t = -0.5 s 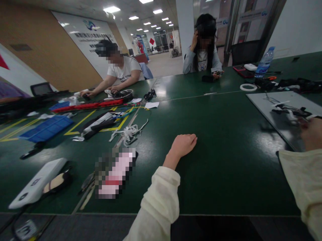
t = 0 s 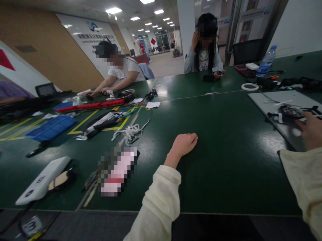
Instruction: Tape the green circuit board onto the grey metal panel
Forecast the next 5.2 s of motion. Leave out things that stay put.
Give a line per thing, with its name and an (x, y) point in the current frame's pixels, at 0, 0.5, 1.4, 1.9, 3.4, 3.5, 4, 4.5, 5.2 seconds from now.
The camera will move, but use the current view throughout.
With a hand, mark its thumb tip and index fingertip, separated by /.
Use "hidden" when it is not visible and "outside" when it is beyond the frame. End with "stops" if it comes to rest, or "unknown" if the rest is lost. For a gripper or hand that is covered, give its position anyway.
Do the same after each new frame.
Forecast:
green circuit board in black bracket: hidden hidden (207, 137) (205, 141) (207, 145) stops
grey metal panel: (286, 114) (286, 114) (286, 114) (286, 114) (286, 114) (286, 114) (286, 114) (286, 114) (300, 124)
white tape strip: hidden hidden (187, 119) (186, 119) (187, 119) (184, 123) (182, 140) (189, 143) (189, 143)
white tape strip: hidden hidden (216, 128) (218, 137) (217, 138) (220, 142) (212, 132) (217, 139) (218, 137)
left hand: (198, 138)/(194, 142) (197, 138)/(194, 142) (190, 132)/(191, 125) (192, 134)/(194, 133) (191, 135)/(191, 135) (191, 135)/(192, 134) (195, 140)/(195, 135) (208, 146)/(205, 129) (208, 155)/(206, 130)

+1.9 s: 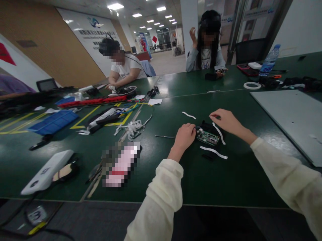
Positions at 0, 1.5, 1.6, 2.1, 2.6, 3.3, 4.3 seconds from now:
grey metal panel: (294, 120) (294, 120) (294, 120) (294, 120) (294, 120) (301, 121) hidden
white tape strip: (189, 115) (189, 115) (186, 119) (184, 135) (192, 139) stops
left hand: (194, 129)/(196, 129) (193, 131)/(193, 131) (193, 131)/(194, 130) (197, 135)/(197, 130) (210, 142)/(207, 124) (210, 150)/(208, 126) (210, 151)/(208, 126)
right hand: (211, 118)/(209, 117) (190, 118)/(189, 117) (187, 120)/(184, 116) (188, 138)/(182, 135) (221, 117)/(216, 113) (267, 116)/(273, 116) unknown

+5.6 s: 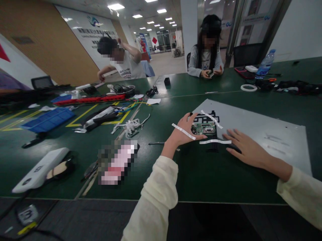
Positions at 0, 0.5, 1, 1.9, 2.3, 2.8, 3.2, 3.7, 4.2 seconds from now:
green circuit board in black bracket: (204, 128) (206, 127) (207, 131) (215, 129) (211, 132) stops
grey metal panel: (252, 135) (225, 140) (220, 141) (213, 140) stops
white tape strip: (184, 131) (186, 131) (190, 134) (197, 133) (195, 134) (194, 134) (189, 133) (187, 133) (190, 132)
white tape strip: (212, 118) (213, 117) (212, 123) (220, 119) (214, 124) stops
white tape strip: (215, 141) (219, 138) (219, 141) (229, 140) (222, 142) (223, 142) (223, 143) (221, 142) (221, 142)
left hand: (206, 138)/(197, 113) (209, 136)/(198, 112) (211, 139)/(200, 118) (219, 137)/(205, 116) (214, 140)/(203, 120) (214, 139)/(203, 117) (208, 138)/(201, 118) (205, 138)/(200, 117) (208, 130)/(205, 116)
right hand: (229, 151)/(224, 136) (223, 172)/(210, 156) (226, 174)/(215, 167) (232, 127)/(230, 120) (236, 123)/(233, 116) (239, 123)/(236, 118) (233, 129)/(231, 122) (231, 130)/(227, 121) (232, 125)/(228, 122)

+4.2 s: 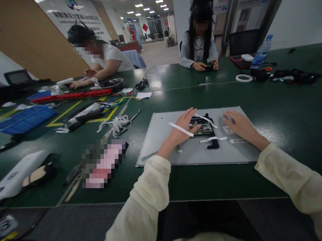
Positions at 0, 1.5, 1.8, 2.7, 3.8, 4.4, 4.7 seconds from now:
white tape strip: (181, 129) (192, 128) (183, 123) (190, 111) (195, 114) stops
white tape strip: (206, 119) hidden (206, 112) (209, 116) (210, 120) stops
left hand: (200, 126)/(197, 111) (201, 124)/(204, 121) (196, 114)/(197, 108) (201, 109)/(201, 109) (203, 114)/(207, 108) (202, 112)/(204, 108) (202, 113)/(203, 110)
right hand: (225, 120)/(222, 116) (225, 116)/(221, 114) (226, 118)/(223, 116) (217, 119)/(214, 116) (215, 123)/(213, 122) stops

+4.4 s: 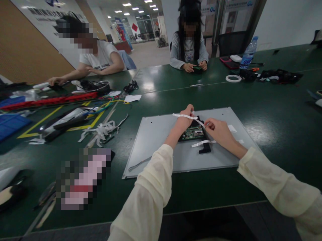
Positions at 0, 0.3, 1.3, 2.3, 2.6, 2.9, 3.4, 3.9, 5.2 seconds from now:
white tape strip: (185, 116) (186, 116) (186, 115) (185, 139) (186, 141) (186, 145) (184, 142) (181, 139) (188, 146)
left hand: (193, 116)/(195, 112) (193, 116)/(195, 113) (194, 116)/(195, 117) (198, 134)/(203, 133) (199, 136)/(204, 135) (204, 135)/(207, 136) (211, 144)/(207, 149) (201, 140)/(202, 146) (199, 143)/(193, 140)
right hand: (207, 128)/(204, 127) (207, 128)/(204, 127) (207, 129)/(203, 128) (210, 142)/(209, 141) (209, 144)/(211, 143) (209, 142)/(212, 141) (211, 140)/(211, 142) (211, 140)/(212, 142) (212, 138)/(214, 137)

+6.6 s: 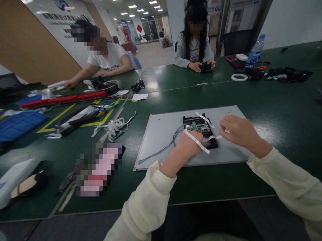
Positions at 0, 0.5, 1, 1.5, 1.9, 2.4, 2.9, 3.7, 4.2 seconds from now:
white tape strip: (196, 141) (189, 136) (205, 121) (190, 120) (176, 130) (175, 130) (175, 129) (178, 132) (178, 134)
left hand: (201, 140)/(198, 142) (200, 134)/(196, 136) (183, 124)/(181, 126) (176, 147)/(178, 133) (170, 144)/(181, 136) (171, 143)/(176, 135) (173, 142)/(175, 135) (174, 140)/(180, 133) (178, 135)/(179, 131)
right hand: (223, 130)/(224, 132) (209, 146)/(199, 147) (217, 130)/(213, 128) (202, 129)/(197, 126) (183, 139)/(181, 138) (182, 142)/(179, 140) (182, 143)/(178, 140) (180, 150)/(177, 145) (180, 155)/(181, 155)

